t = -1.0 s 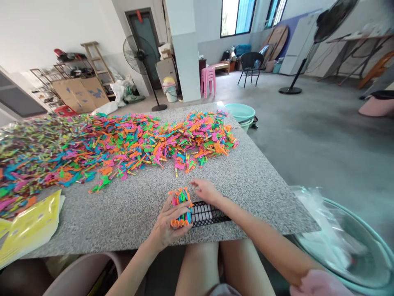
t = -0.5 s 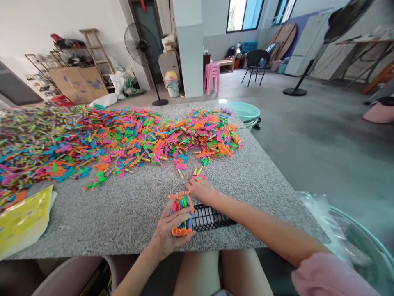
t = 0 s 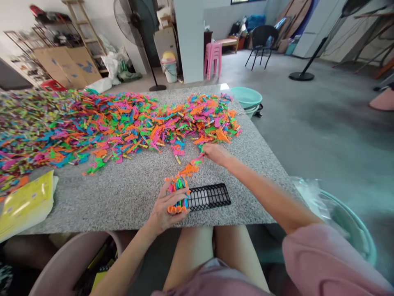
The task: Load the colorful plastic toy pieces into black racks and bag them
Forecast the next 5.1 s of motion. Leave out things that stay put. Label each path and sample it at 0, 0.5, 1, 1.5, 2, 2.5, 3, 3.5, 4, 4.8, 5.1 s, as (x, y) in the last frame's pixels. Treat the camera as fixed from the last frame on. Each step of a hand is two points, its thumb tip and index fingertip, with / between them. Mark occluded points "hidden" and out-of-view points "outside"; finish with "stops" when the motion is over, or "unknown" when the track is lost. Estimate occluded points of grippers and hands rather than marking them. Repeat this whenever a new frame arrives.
bunch of orange toy pieces: (189, 169) (189, 169) (190, 169) (208, 177) (188, 181) (191, 185) (188, 182) (188, 182) (188, 182) (183, 180) (184, 178)
bunch of green and pink toy pieces: (201, 150) (200, 198) (189, 202) (189, 202) (189, 202) hidden hidden hidden hidden hidden hidden
bunch of green and blue toy pieces: hidden (203, 146) (203, 146) (203, 146) (203, 146) (203, 146) (202, 157) (201, 171) (208, 184) (193, 197) (190, 199)
left hand: (187, 208)/(187, 199) (186, 207)/(187, 198) (192, 207)/(190, 196) (190, 209)/(189, 198) (189, 208)/(189, 198) (190, 210)/(189, 198) (193, 223)/(196, 202) (191, 213)/(196, 201) (189, 207)/(194, 199) (193, 207)/(196, 191) (194, 206)/(195, 196)
right hand: (204, 157)/(204, 158) (192, 206)/(192, 207) (200, 182)/(193, 178) (197, 181)/(195, 178) (188, 188)/(186, 184) (188, 188)/(187, 186) (202, 160)/(194, 154) (196, 162)/(192, 163) (203, 194)/(206, 191) (196, 207)/(191, 203) (190, 171)/(188, 170)

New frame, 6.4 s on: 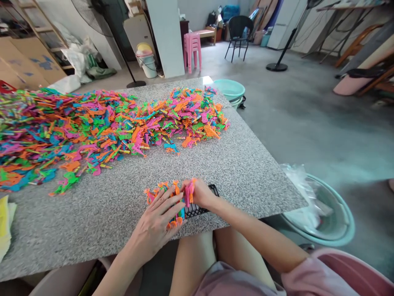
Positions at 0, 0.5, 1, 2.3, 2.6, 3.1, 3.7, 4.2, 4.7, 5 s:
bunch of pink and orange toy pieces: (190, 191) (181, 189) (180, 189) (180, 189) (180, 189) hidden hidden hidden hidden hidden
bunch of blue and orange toy pieces: (171, 148) (171, 148) (188, 154) (220, 168) (211, 202) (183, 210) hidden hidden (186, 216) (186, 216)
bunch of orange and pink toy pieces: hidden hidden hidden (186, 148) (186, 148) (186, 148) (182, 142) (215, 170) (205, 180) (188, 191)
right hand: (184, 195)/(182, 194) (182, 191)/(178, 192) (177, 165)/(172, 165) (226, 169)/(226, 167) (198, 212)/(199, 206) (188, 215)/(185, 210) (189, 149)/(186, 145) (211, 162)/(206, 159) (198, 184)/(196, 184) (184, 195)/(183, 196)

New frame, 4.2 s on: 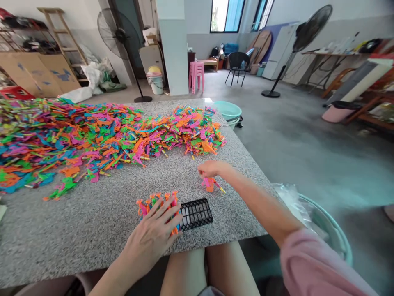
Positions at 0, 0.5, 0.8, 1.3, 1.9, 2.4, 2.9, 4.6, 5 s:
bunch of orange and pink toy pieces: (211, 184) (201, 192) (183, 202) (184, 202) (189, 204) (180, 203) (179, 204) (175, 204) (175, 204)
left hand: (181, 228)/(183, 220) (179, 229)/(183, 219) (178, 229)/(183, 221) (174, 229)/(181, 224) (171, 229)/(182, 221) (171, 226)/(186, 214) (174, 230)/(183, 223) (171, 231)/(184, 212) (174, 231)/(183, 211)
right hand: (208, 175)/(204, 173) (193, 197)/(192, 196) (179, 207)/(178, 208) (179, 207)/(180, 209) (181, 206)/(181, 208) (178, 206)/(177, 210) (176, 204)/(176, 209) (200, 178)/(204, 161) (199, 148)/(209, 142)

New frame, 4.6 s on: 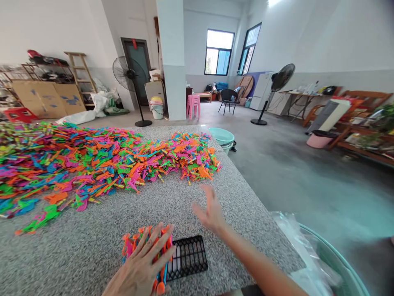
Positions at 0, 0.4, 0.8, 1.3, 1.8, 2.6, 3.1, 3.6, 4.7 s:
bunch of orange toy pieces: (204, 173) (199, 174) (204, 211) (212, 216) (218, 227) (170, 249) (166, 257) stops
bunch of green and orange toy pieces: hidden hidden (195, 217) (195, 217) (195, 217) (195, 217) (195, 217) (195, 214) (169, 228)
left hand: (162, 275)/(178, 248) (166, 275)/(177, 247) (164, 272)/(177, 249) (166, 278)/(178, 256) (165, 279)/(174, 251) (163, 277)/(171, 240) (169, 265)/(173, 241) (167, 263)/(170, 237) (168, 265)/(169, 241)
right hand: (196, 206)/(199, 188) (195, 173)/(204, 167) (202, 198)/(206, 192) (219, 223)/(210, 221) (221, 235)/(226, 233) (172, 262)/(172, 254) (173, 261)/(170, 252) (199, 203)/(196, 204) (165, 232)/(163, 231)

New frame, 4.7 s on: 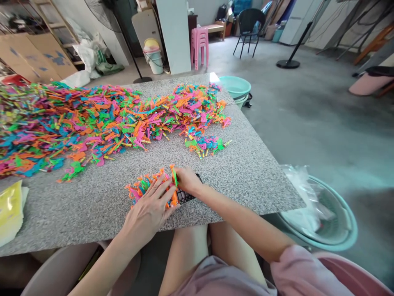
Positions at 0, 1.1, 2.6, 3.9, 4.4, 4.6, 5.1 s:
bunch of pink and green toy pieces: (218, 145) (225, 157) (173, 200) stops
bunch of blue and pink toy pieces: hidden (208, 150) (209, 155) (177, 175) (170, 175) stops
bunch of blue and pink toy pieces: hidden (216, 145) (224, 159) (206, 160) (209, 157) (207, 160) (186, 195)
right hand: (173, 180)/(172, 180) (218, 172)/(215, 171) (227, 155)/(215, 154) (178, 185)/(172, 181) (192, 169)/(196, 160) (206, 171)/(208, 167) (183, 203)/(184, 202)

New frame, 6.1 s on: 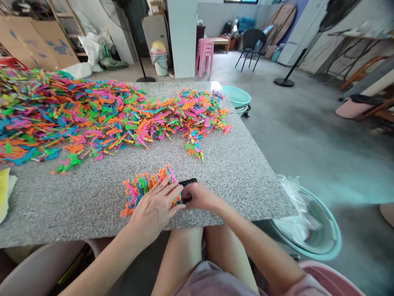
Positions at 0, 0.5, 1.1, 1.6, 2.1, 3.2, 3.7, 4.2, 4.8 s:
bunch of pink and blue toy pieces: (196, 136) (206, 154) (188, 178) (181, 176) (174, 174) stops
bunch of green and orange toy pieces: (193, 150) (193, 150) (193, 150) (193, 150) (193, 150) (195, 193) (195, 188) (192, 189) (180, 196)
left hand: (182, 204)/(183, 188) (178, 203)/(182, 189) (178, 203)/(181, 190) (177, 202)/(181, 190) (174, 200)/(182, 190) (176, 202)/(182, 188) (175, 200)/(182, 185) (175, 200)/(181, 184) (181, 205)/(185, 187)
right hand: (185, 195)/(186, 191) (210, 163)/(213, 162) (179, 184)/(180, 184) (179, 182)/(176, 183) (186, 165)/(184, 159) (186, 202)/(186, 201) (186, 197)/(187, 198) (185, 201)/(186, 201) (183, 201)/(180, 197)

